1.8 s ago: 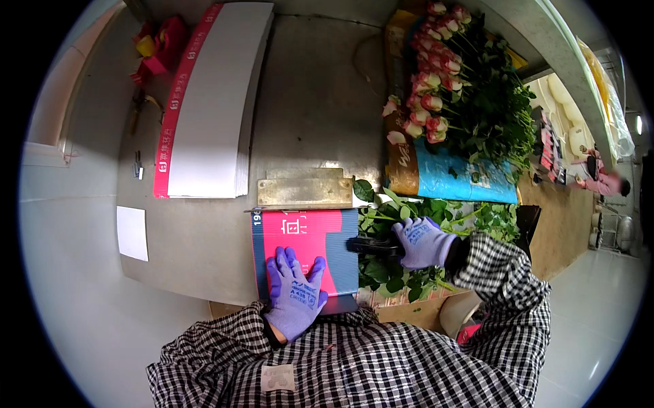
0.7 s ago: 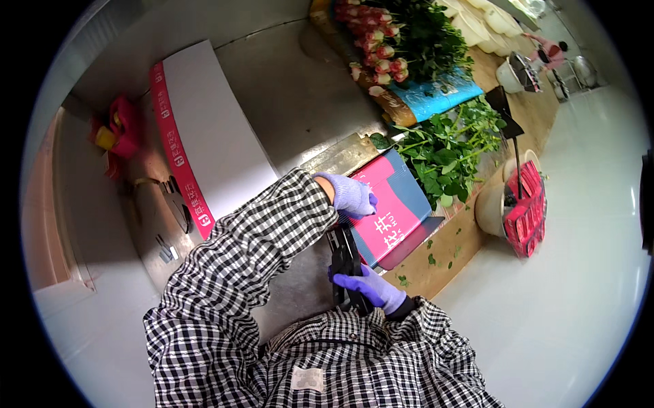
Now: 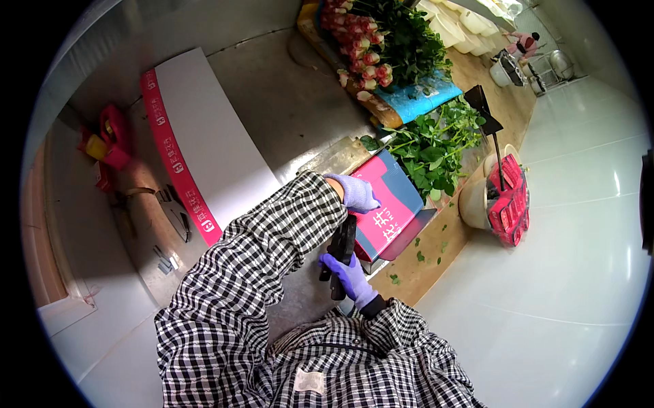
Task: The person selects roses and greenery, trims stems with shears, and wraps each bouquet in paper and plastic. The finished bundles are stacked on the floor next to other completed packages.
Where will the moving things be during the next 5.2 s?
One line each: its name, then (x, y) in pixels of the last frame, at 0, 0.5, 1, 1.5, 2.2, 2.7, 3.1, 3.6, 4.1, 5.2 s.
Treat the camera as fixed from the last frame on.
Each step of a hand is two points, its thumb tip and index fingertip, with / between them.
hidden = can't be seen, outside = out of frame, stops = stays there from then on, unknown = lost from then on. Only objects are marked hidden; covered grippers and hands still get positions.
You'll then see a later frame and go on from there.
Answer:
rose bouquet in pink and blue wrapper: (405, 180) (410, 181) (422, 150) (455, 153) (452, 146) (457, 141) (473, 136) (473, 133) (449, 133) (447, 122)
black plier stapler: (341, 255) (379, 294) hidden hidden (455, 110) (445, 116) (465, 117) (463, 119) (485, 157) (474, 154)
left hand: (372, 206)/(364, 202) (345, 202)/(348, 204) (449, 210)/(432, 202) (442, 196)/(432, 190) (431, 135)/(420, 131) (429, 128)/(423, 127) (462, 137)/(453, 141) (463, 132)/(454, 133) (452, 161)/(450, 144) (452, 148)/(449, 148)
right hand: (321, 258)/(326, 253) (377, 310)/(376, 283) (411, 210)/(409, 204) (464, 171)/(456, 167) (464, 108)/(454, 97) (446, 102)/(439, 99) (463, 102)/(454, 102) (466, 107)/(454, 106) (499, 167)/(486, 168) (472, 163)/(467, 161)

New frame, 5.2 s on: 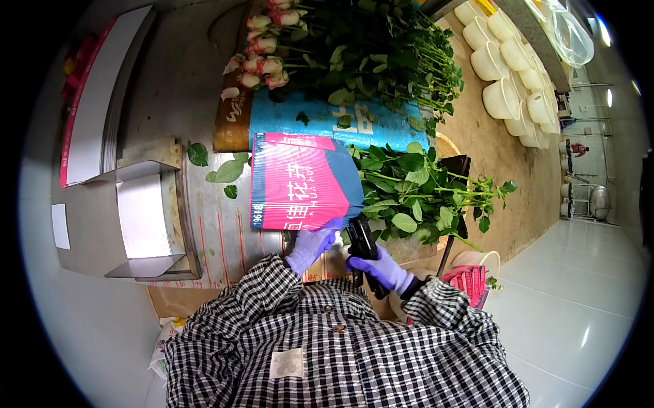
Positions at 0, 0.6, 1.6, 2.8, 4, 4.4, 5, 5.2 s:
rose bouquet in pink and blue wrapper: (356, 186) (337, 220) (424, 225) (404, 207) (300, 190) (302, 189) (354, 194) (329, 196)
black plier stapler: (365, 255) (257, 149) (191, 102) stops
black stem cutter lever blade: (456, 214) (456, 214) (456, 214) (436, 230) hidden hidden (466, 227) (466, 227)
left hand: (333, 226)/(334, 223) (305, 237)/(304, 205) (449, 197)/(451, 174) (444, 195)/(443, 174) (421, 192)/(418, 191) (421, 189)/(419, 188) (441, 203)/(437, 187) (427, 197)/(424, 188)
right hand: (349, 265)/(349, 258) (246, 183)/(246, 147) (450, 263)/(442, 256) (419, 301)/(422, 297) unknown

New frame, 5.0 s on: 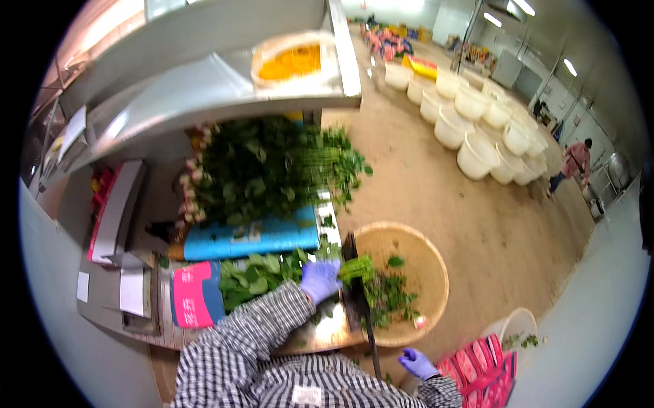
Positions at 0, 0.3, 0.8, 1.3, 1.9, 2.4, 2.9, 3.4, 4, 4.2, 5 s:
rose bouquet in pink and blue wrapper: (233, 286) (233, 293) (243, 294) (214, 283) (214, 300) (215, 295) (222, 282) (235, 296) (253, 294) (285, 294) (253, 296)
yellow rubber band: hidden hidden hidden (317, 61) (287, 286) (243, 266) (266, 270) (280, 313) (283, 294) (336, 274) (366, 279)
left hand: (334, 285)/(325, 271) (333, 285)/(329, 277) (340, 287)/(341, 278) (317, 276)/(313, 260) (257, 319)/(256, 290) (257, 292)/(249, 270) (270, 281)/(262, 264) (286, 325)/(284, 302) (295, 311)/(288, 289) (340, 294)/(335, 267) (186, 301)/(184, 298)
right hand: (393, 358)/(398, 351) (377, 194)/(378, 186) (304, 73)/(311, 71) (327, 60)/(314, 52) (311, 324)/(262, 271) (282, 294)/(276, 280) (278, 314)/(276, 304) (332, 292)/(347, 290) (321, 291)/(309, 283) (390, 291)/(383, 279) (274, 320)/(279, 311)

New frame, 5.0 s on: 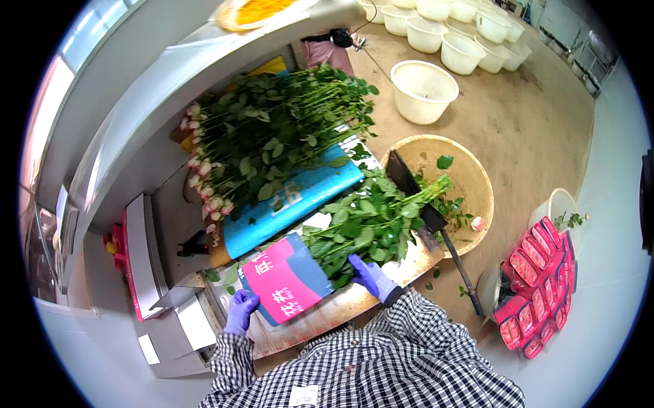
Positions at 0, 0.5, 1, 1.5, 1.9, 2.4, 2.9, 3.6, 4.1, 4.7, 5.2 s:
rose bouquet in pink and blue wrapper: (322, 257) (387, 210) (507, 239) (519, 235) (530, 242) (548, 257) (489, 281) (458, 285) (327, 279) (338, 282) (332, 299)
yellow rubber band: (428, 193) (520, 79) (586, 90) (594, 119) (615, 129) hidden (406, 201) hidden hidden hidden hidden
clear plastic sleeve: hidden hidden (144, 90) (156, 85) (152, 79) (76, 141) (323, 230) (354, 262) (269, 277) (334, 304) (328, 302)
left hand: (256, 296)/(252, 294) (261, 316)/(264, 299) (120, 153)/(123, 148) (125, 131)/(123, 131) (122, 128)/(127, 125) (85, 233)/(83, 239) (354, 265)/(344, 262) (381, 272)/(375, 270) (359, 274)/(354, 269) (416, 335)/(416, 330) (372, 333)/(368, 338)
right hand: (353, 272)/(352, 261) (445, 185)/(425, 163) (538, 205)/(529, 189) (530, 212)/(523, 200) (530, 220)/(524, 208) (538, 245)/(533, 230) (503, 284)/(502, 259) (454, 290)/(441, 269) (327, 274)/(326, 252) (308, 279)/(309, 262) (380, 318)/(373, 308)

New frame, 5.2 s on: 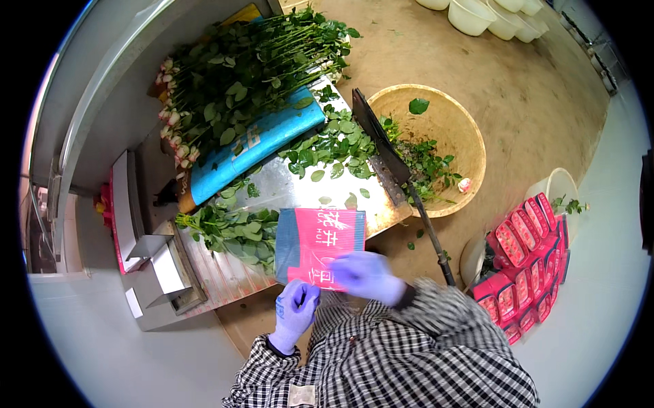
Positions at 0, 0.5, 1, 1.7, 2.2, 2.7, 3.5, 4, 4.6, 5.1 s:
rose bouquet in pink and blue wrapper: (280, 243) (313, 262) (533, 358) (513, 320) (542, 288) (521, 282) (490, 259) (496, 259) (496, 259) hidden
clear plastic sleeve: (271, 245) (328, 267) (528, 361) (518, 320) (544, 290) (523, 283) (490, 257) (496, 260) hidden hidden
left hand: (317, 288)/(313, 292) (394, 306)/(382, 312) outside (508, 242)/(514, 236) (523, 237)/(524, 236) (513, 236)/(517, 235) (509, 235)/(515, 230) (446, 251)/(455, 239) (245, 319)/(247, 303) (181, 338)/(179, 326)
right hand: (333, 272)/(327, 259) (390, 251)/(359, 253) outside/(513, 396) (501, 356)/(495, 354) (513, 332)/(511, 329) (489, 304)/(487, 304) (477, 262)/(472, 258) (455, 277)/(449, 282) (233, 304)/(236, 301) (112, 256)/(108, 242)

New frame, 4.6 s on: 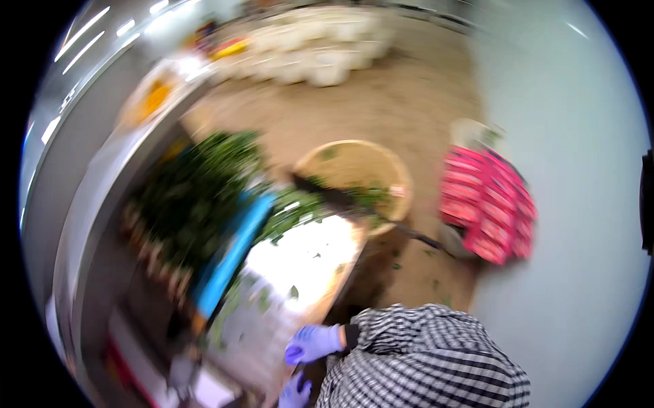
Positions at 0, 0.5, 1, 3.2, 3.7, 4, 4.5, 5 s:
white wrapper sheet with pink edge: hidden (120, 367) (129, 367) (212, 382) (210, 376) (214, 380) (210, 389) (215, 401)
long white creased cardboard strip: hidden (57, 295) (57, 295) (56, 291) (49, 283) (62, 322) (162, 308) (178, 316)
left hand: (311, 384)/(303, 372) outside outside (227, 382)/(211, 369) (226, 379)/(210, 366) (227, 383)/(210, 368) (221, 385)/(208, 372) (217, 392)/(204, 378)
right hand: (295, 359)/(296, 357) (152, 389)/(142, 378) (163, 390)/(163, 388) (55, 294)/(57, 271) unknown

